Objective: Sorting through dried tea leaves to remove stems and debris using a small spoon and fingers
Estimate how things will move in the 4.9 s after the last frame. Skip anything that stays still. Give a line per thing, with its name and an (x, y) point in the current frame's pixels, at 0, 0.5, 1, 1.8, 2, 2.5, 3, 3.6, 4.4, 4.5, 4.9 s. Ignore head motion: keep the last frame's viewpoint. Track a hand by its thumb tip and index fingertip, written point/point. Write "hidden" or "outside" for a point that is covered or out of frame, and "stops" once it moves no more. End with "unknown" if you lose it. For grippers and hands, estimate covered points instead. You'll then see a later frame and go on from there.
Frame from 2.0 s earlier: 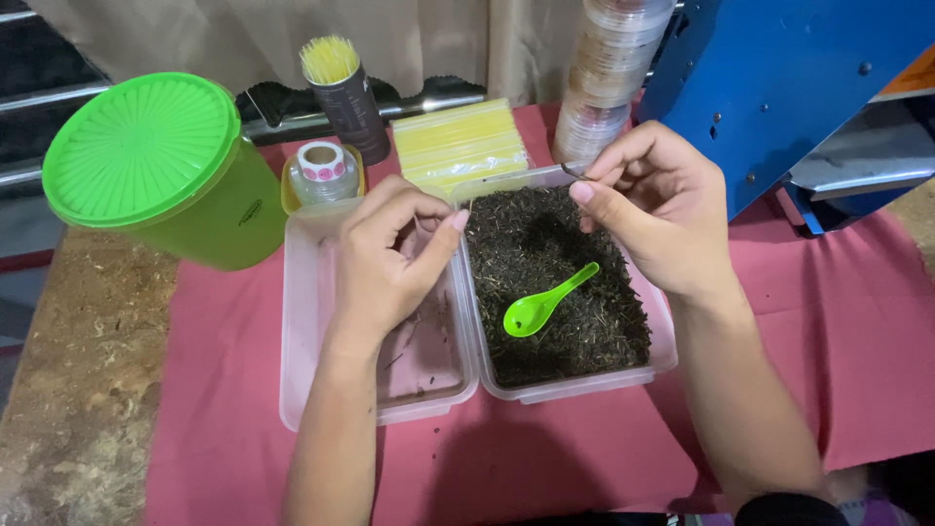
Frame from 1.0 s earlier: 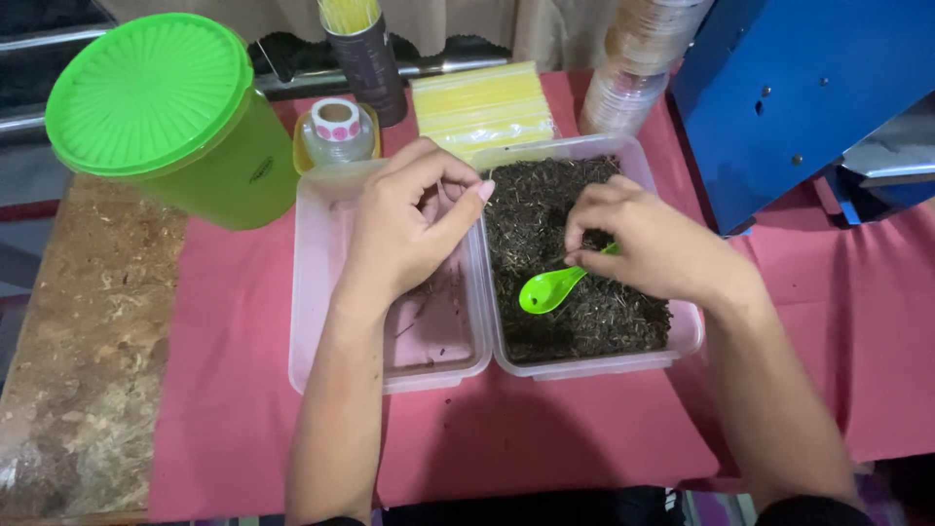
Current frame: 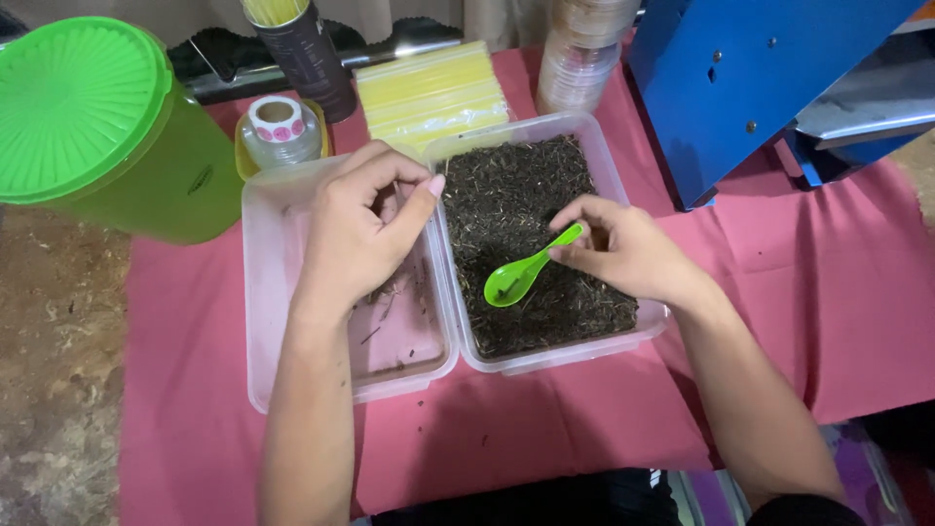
green plastic spoon: (530, 266) (531, 244) (533, 246) (383, 260) (366, 257) (358, 257) (498, 235) (556, 245) (601, 250) (589, 260) (574, 261)
short dark tea stem: (508, 288) (506, 264) (507, 269) (389, 273) (371, 263) hidden hidden hidden hidden hidden hidden
left hand: (436, 180)/(432, 192) (436, 189)/(438, 192) (427, 187)/(429, 192) (299, 203)/(308, 185) (320, 234)/(325, 220) (327, 240)/(332, 235) (349, 247)/(356, 238) (488, 236)/(478, 235) (476, 244)/(465, 246) stops
right hand: (562, 262)/(552, 235) (567, 226)/(562, 222) (576, 224)/(570, 215) (439, 233)/(434, 226) (425, 243)/(424, 243) (411, 251)/(415, 256) (541, 201)/(545, 186) (575, 217)/(569, 225) (601, 227)/(605, 232) (589, 232)/(593, 237) (578, 232)/(579, 240)

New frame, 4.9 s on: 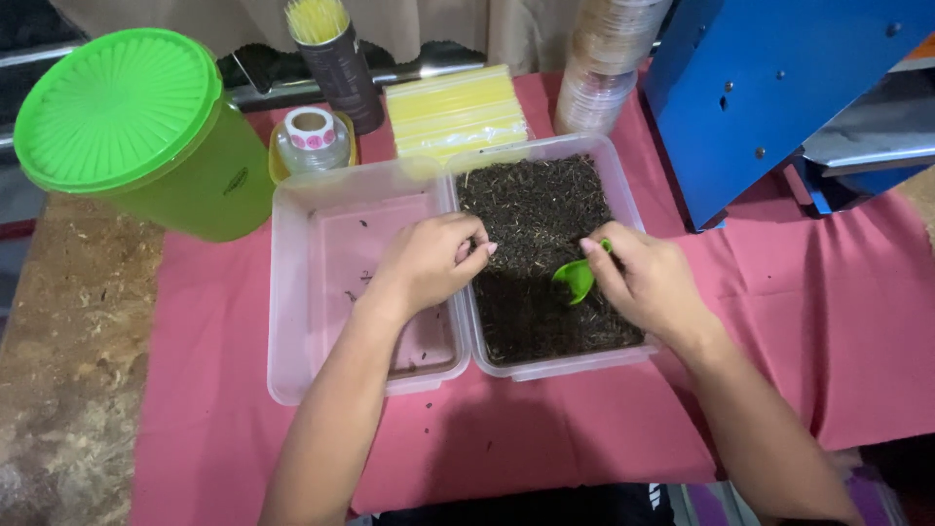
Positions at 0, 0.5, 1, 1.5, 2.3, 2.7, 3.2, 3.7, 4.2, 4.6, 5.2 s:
green plastic spoon: (584, 270) (572, 289) (553, 291) (560, 287) (583, 262) (593, 255) (584, 252) (591, 249) (591, 248) (582, 255) (578, 256)
right hand: (588, 246)/(589, 254) (586, 266)/(587, 271) (566, 266)/(569, 276) (581, 247)/(573, 269) (614, 219)/(602, 237) (622, 213)/(610, 231) (609, 217)/(599, 231) (622, 212)/(610, 226) (621, 211)/(609, 226) (610, 217)/(600, 233) (605, 221)/(595, 237)

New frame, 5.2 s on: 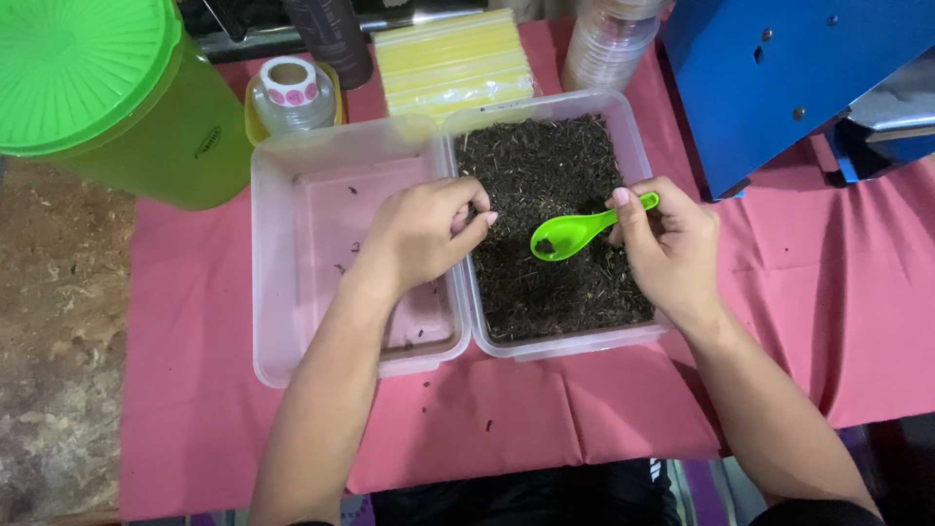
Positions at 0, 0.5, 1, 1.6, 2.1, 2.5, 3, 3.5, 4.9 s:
green plastic spoon: (590, 226) (577, 221) (554, 250) (563, 259) (571, 260) (563, 271) (541, 298) (539, 294) (586, 219)
right hand: (621, 188)/(610, 206) (597, 226)/(587, 230) (571, 244)/(563, 243) (581, 227)/(576, 244) (591, 213)/(586, 235) (581, 231)/(574, 251) (548, 286)/(535, 284) (556, 257)/(545, 275) (603, 223)/(589, 223)

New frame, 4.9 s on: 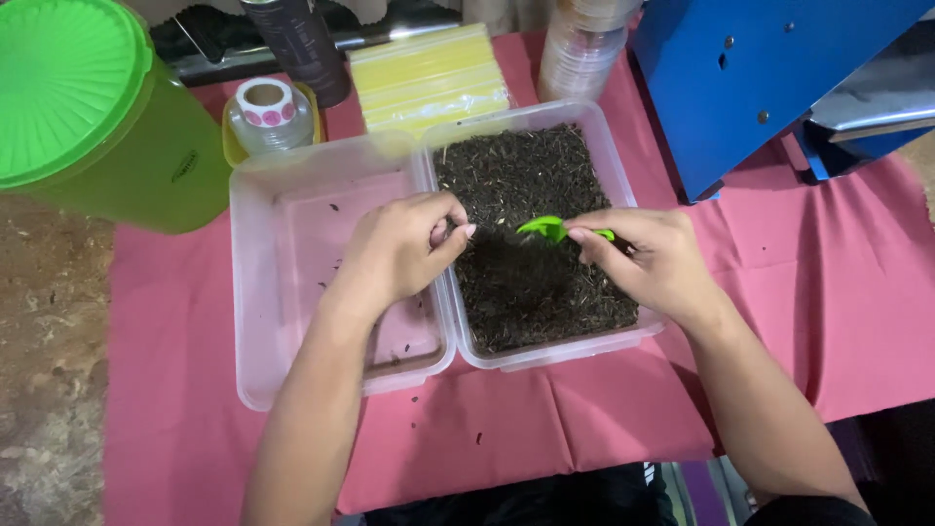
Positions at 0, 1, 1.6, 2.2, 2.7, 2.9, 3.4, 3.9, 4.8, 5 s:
green plastic spoon: (562, 229) (572, 207) (537, 262) (615, 192) (583, 222) (578, 227) (571, 232) (568, 230) (557, 241) (557, 241)
left hand: (463, 233)/(461, 229) (463, 233)/(459, 228) (464, 230)/(457, 229) (464, 233)/(458, 231) (463, 232)/(459, 229) (463, 231)/(459, 229) (464, 232)/(460, 231) (473, 236)/(472, 230) (496, 274)/(505, 265) (495, 268)/(504, 262)
right hand: (579, 233)/(565, 233) (594, 223)/(588, 221) (559, 270)/(556, 268) (640, 188)/(640, 178) (597, 215)/(597, 211) (599, 219)/(595, 217) (600, 219)/(585, 217) (596, 213)/(590, 215) (579, 224)/(576, 227) (579, 225)/(576, 226)

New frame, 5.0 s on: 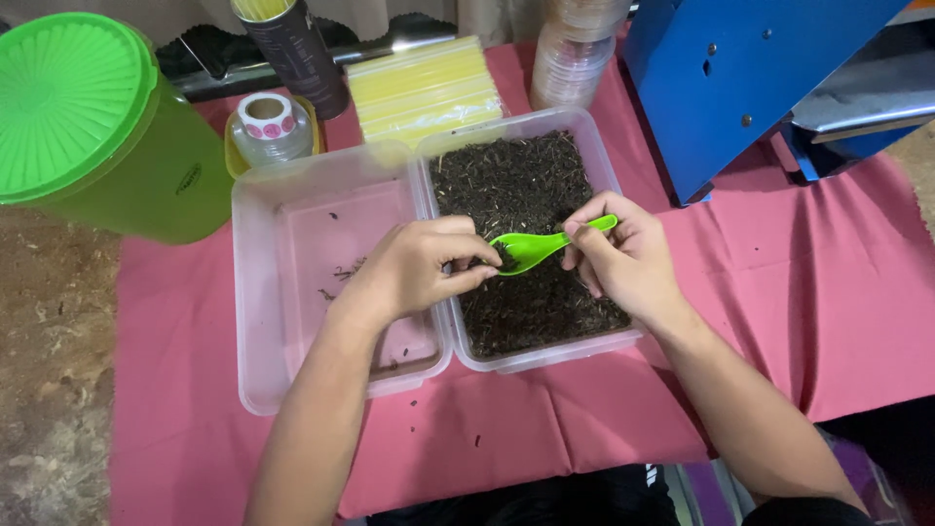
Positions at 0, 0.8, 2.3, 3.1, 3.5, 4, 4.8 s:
green plastic spoon: (549, 244) (538, 264) (523, 283) stops
thin brown tea stem: (498, 262) (487, 238) (485, 181) (515, 168) (504, 168) (500, 157) (515, 134)
left hand: (489, 271)/(498, 266) (482, 240)/(481, 238) (455, 178)/(463, 165) (417, 146)/(395, 199) (446, 144)/(433, 130) (443, 146)/(435, 170) (417, 134)/(429, 198)
right hand: (570, 229)/(568, 229) (560, 247)/(552, 246) (499, 177)/(510, 160) (538, 155)/(549, 141) (526, 159)/(547, 143) (529, 153)/(544, 143) (551, 134)/(558, 132)

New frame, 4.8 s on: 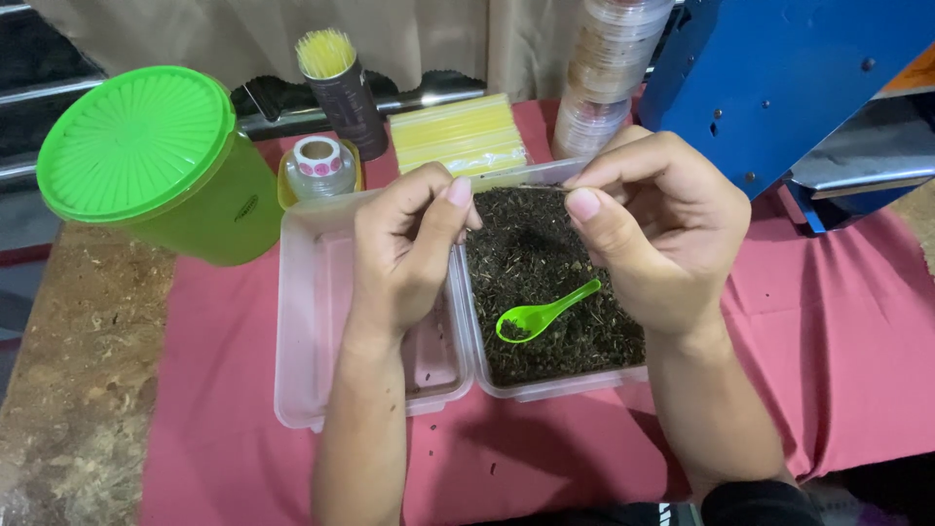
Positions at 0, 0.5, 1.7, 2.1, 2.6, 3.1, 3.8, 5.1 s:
thin brown tea stem: (545, 187) (542, 193) (528, 222) (523, 214) (512, 206) (514, 209) (516, 213) (541, 219)
left hand: (463, 184)/(469, 235) (469, 189)/(461, 234) (498, 229)/(504, 218) (490, 225)/(491, 220) (480, 220)/(484, 224) (478, 219)/(482, 228) (478, 219)/(485, 230) (490, 221)/(433, 280)
right hand: (574, 189)/(580, 187) (574, 189)/(579, 192) (555, 203)/(563, 229) (592, 182)/(573, 206) (601, 170)/(582, 195) (616, 170)/(624, 209) (615, 172)/(617, 214) (568, 204)/(573, 214)

